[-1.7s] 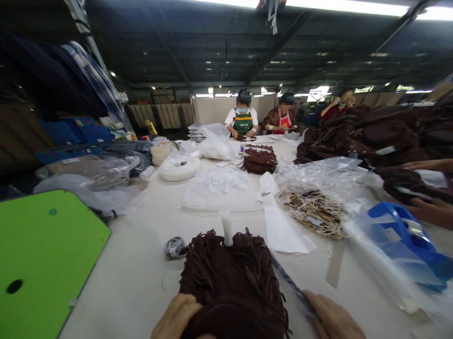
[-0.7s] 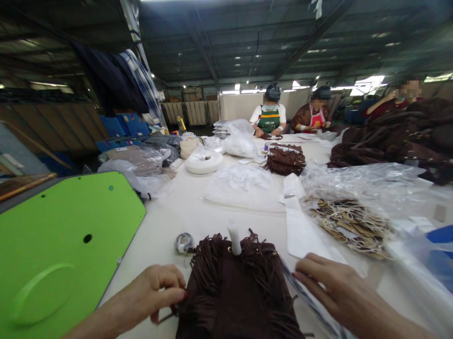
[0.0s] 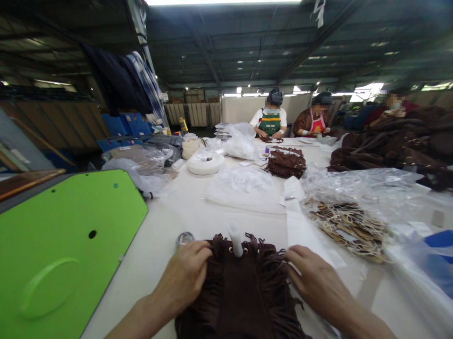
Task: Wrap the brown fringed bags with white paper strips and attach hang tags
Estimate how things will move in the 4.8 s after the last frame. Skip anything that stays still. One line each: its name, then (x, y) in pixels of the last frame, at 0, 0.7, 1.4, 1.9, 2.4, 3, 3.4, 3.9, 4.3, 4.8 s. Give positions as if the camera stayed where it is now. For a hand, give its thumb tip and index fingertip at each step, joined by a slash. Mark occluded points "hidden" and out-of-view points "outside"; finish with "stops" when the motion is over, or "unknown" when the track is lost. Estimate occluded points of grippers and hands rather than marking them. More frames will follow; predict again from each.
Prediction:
brown fringed bag: (239, 294) (238, 292) (240, 301) (241, 296) (234, 285) (239, 283) (241, 285) (238, 285) (241, 292) (243, 303)
left hand: (202, 260)/(213, 260) (217, 258)/(222, 252) (191, 265)/(195, 254) (232, 298)/(227, 292) (231, 269)/(227, 269) (216, 323)/(206, 324) (211, 332)/(208, 320) (213, 332)/(216, 309) (216, 319)/(222, 323) outside/(221, 336)
right hand: (286, 263)/(282, 268) (259, 253)/(253, 253) (297, 260)/(293, 258) (256, 303)/(258, 299) (254, 271)/(252, 260) (238, 276)/(241, 262) (241, 281)/(241, 263) (240, 273)/(241, 257) (237, 291)/(238, 267) (225, 320)/(226, 298)

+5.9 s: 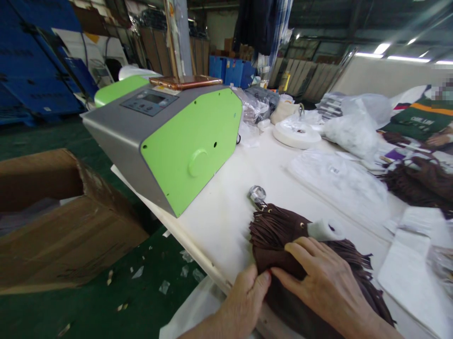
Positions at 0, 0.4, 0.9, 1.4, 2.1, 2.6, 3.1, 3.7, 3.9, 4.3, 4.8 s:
brown fringed bag: (311, 271) (311, 273) (315, 273) (310, 269) (302, 269) (301, 269) (298, 266) (294, 267) (306, 270) (313, 272) (299, 274)
left hand: (269, 270)/(277, 271) (261, 267)/(270, 277) unknown
right hand: (279, 261)/(285, 255) (278, 265)/(282, 282) (273, 279)/(268, 287) (332, 336)/(315, 315) outside/(344, 333) (363, 338)/outside outside/(345, 327) outside/(339, 327) outside/(342, 327) (379, 319)/(332, 305) (350, 336)/(331, 311)

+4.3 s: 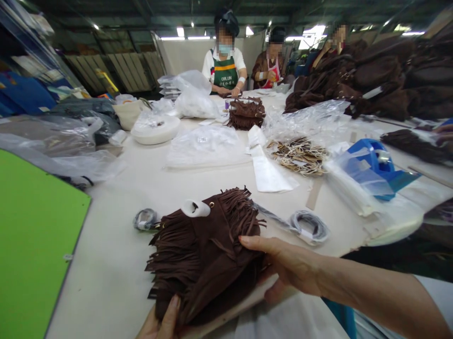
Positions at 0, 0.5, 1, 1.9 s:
brown fringed bag: (207, 254) (214, 256) (218, 252) (217, 252)
right hand: (245, 239)/(236, 254) (248, 265)/(242, 254) (245, 267)/(252, 269) unknown

